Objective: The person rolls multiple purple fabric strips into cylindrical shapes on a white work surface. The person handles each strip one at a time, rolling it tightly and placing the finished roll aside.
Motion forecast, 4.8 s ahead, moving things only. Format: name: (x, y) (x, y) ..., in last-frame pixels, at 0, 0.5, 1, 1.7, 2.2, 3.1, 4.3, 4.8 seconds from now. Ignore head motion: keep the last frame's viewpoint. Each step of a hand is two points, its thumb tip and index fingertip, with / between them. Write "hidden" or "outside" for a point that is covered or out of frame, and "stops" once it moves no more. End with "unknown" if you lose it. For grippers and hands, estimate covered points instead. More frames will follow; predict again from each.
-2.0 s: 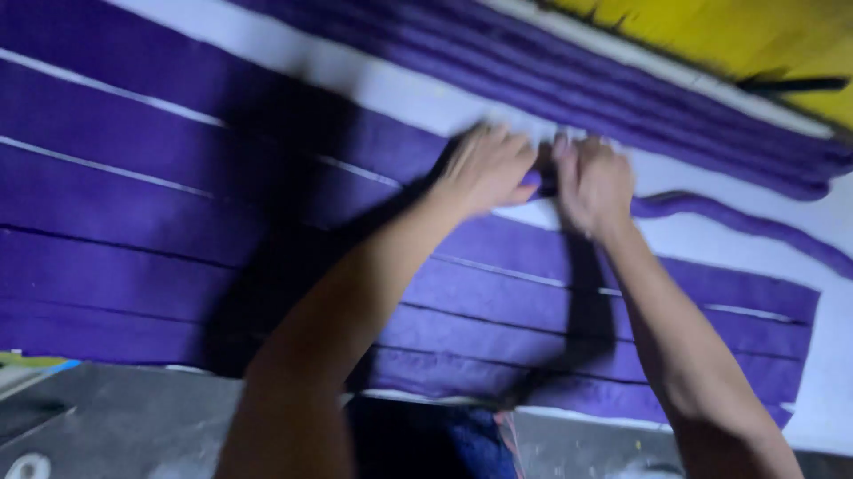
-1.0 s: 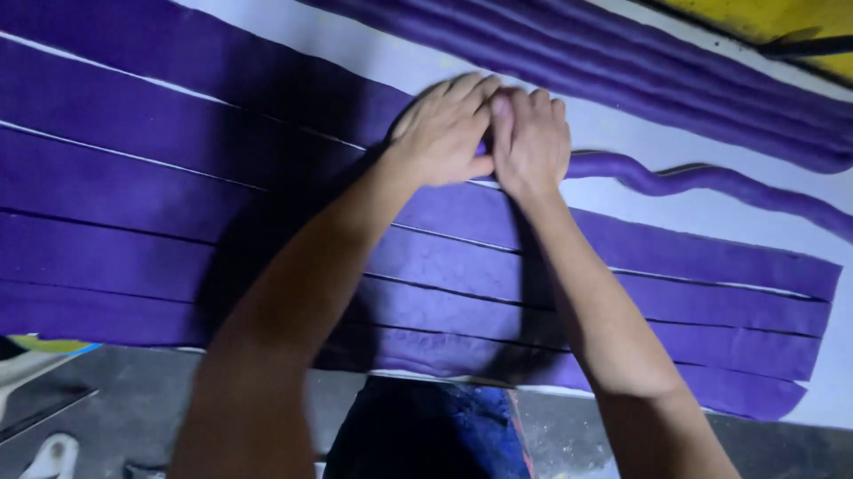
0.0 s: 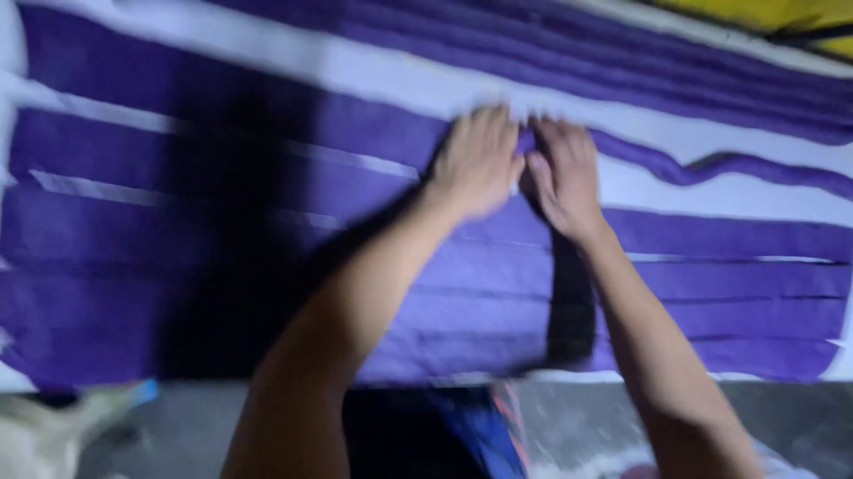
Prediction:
purple strip / rope: (520, 140) (491, 170) (465, 169) (457, 125) (497, 141) (497, 141) (448, 127) (445, 119)
left hand: (523, 158)/(515, 123) (484, 183)/(477, 152) (455, 178)/(438, 155) (450, 126)/(434, 92) (428, 145)/(417, 98) (381, 120)/(362, 84) (303, 151)/(296, 114) (302, 114)/(291, 84)
right hand: (530, 154)/(535, 119) (506, 161)/(506, 141) (482, 148)/(493, 144) (463, 83)/(481, 99) (430, 79)/(444, 100) (372, 99)/(388, 87) (311, 158)/(328, 113) (282, 72)/(310, 68)

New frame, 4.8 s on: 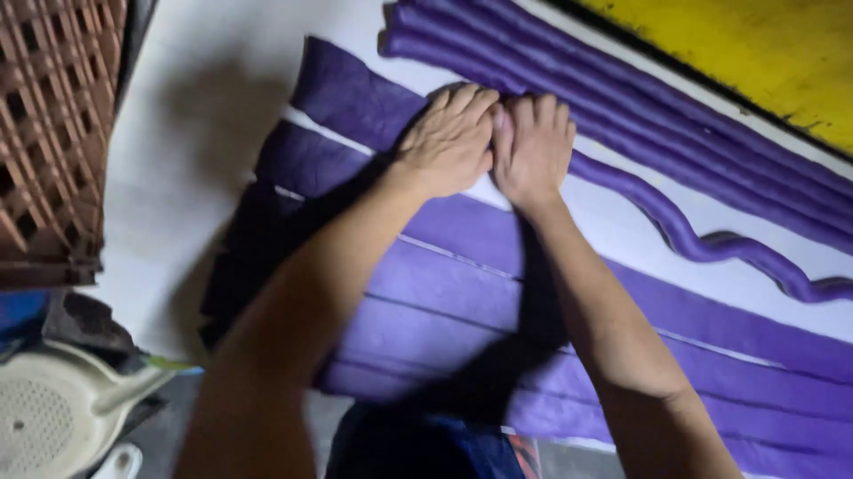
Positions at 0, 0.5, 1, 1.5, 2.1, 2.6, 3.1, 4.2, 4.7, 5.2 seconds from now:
purple strip / rope: (642, 194) (643, 196) (637, 196) (620, 184) (617, 183) (615, 188) (618, 188) (583, 186) (572, 192) (571, 194)
left hand: (493, 154)/(488, 124) (467, 161)/(460, 125) (440, 166)/(439, 121) (451, 106)/(444, 84) (417, 140)/(412, 94) (400, 141)/(395, 90) (419, 97)/(390, 50) (339, 83)/(337, 73) (359, 101)/(346, 73) (353, 108)/(330, 70)
right hand: (497, 117)/(511, 115) (481, 140)/(489, 126) (452, 171)/(470, 132) (445, 109)/(456, 83) (429, 126)/(430, 109) (410, 136)/(432, 94) (411, 101)/(412, 57) (378, 88)/(387, 82) (367, 56)/(389, 74) (355, 48)/(378, 66)

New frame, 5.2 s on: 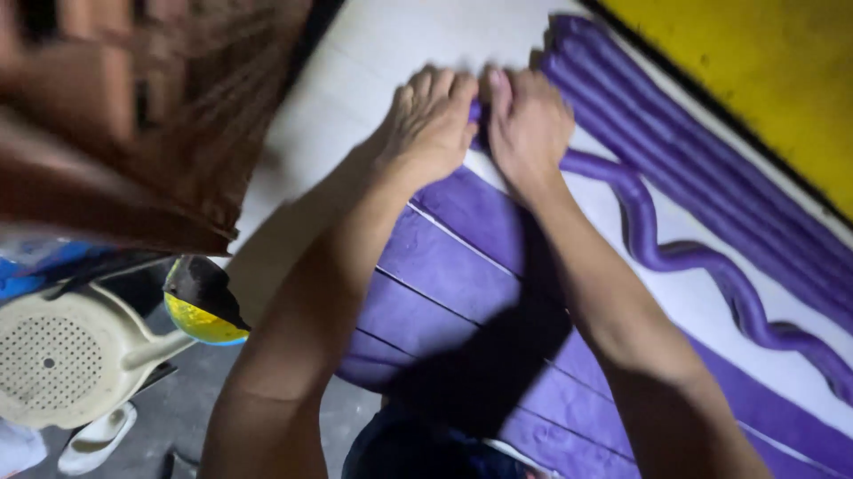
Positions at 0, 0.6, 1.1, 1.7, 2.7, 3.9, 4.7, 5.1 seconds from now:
purple strip / rope: (677, 257) (677, 259) (681, 256) (684, 259) (729, 265) (745, 269) (718, 350) (732, 293)
left hand: (475, 127)/(468, 89) (477, 130)/(473, 85) (466, 133)/(465, 108) (464, 147)/(458, 117) (541, 98)/(518, 109) (549, 147)/(578, 136) (633, 181)/(659, 172) (657, 211)/(674, 207)
right hand: (499, 75)/(508, 94) (486, 69)/(502, 72) (480, 89)/(496, 101) (482, 124)/(499, 78) (524, 219)/(552, 156) (733, 289)/(746, 250) (634, 247)/(669, 224) (645, 242)/(668, 224)

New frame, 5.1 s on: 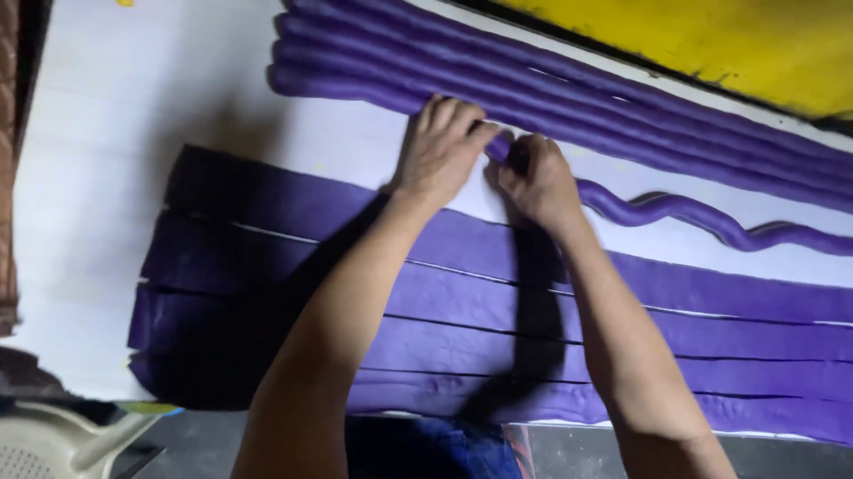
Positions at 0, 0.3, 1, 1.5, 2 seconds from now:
purple strip / rope: (584, 193) (573, 260) (646, 243) (645, 200) (678, 257)
left hand: (482, 142)/(492, 132) (488, 137)/(501, 121) (511, 156)/(537, 125) (565, 152)/(581, 127) (611, 182)/(638, 141)
right hand: (500, 173)/(517, 148) (545, 179)/(568, 145) (628, 260)/(653, 217) (617, 201)/(641, 184) (629, 191)/(629, 170)

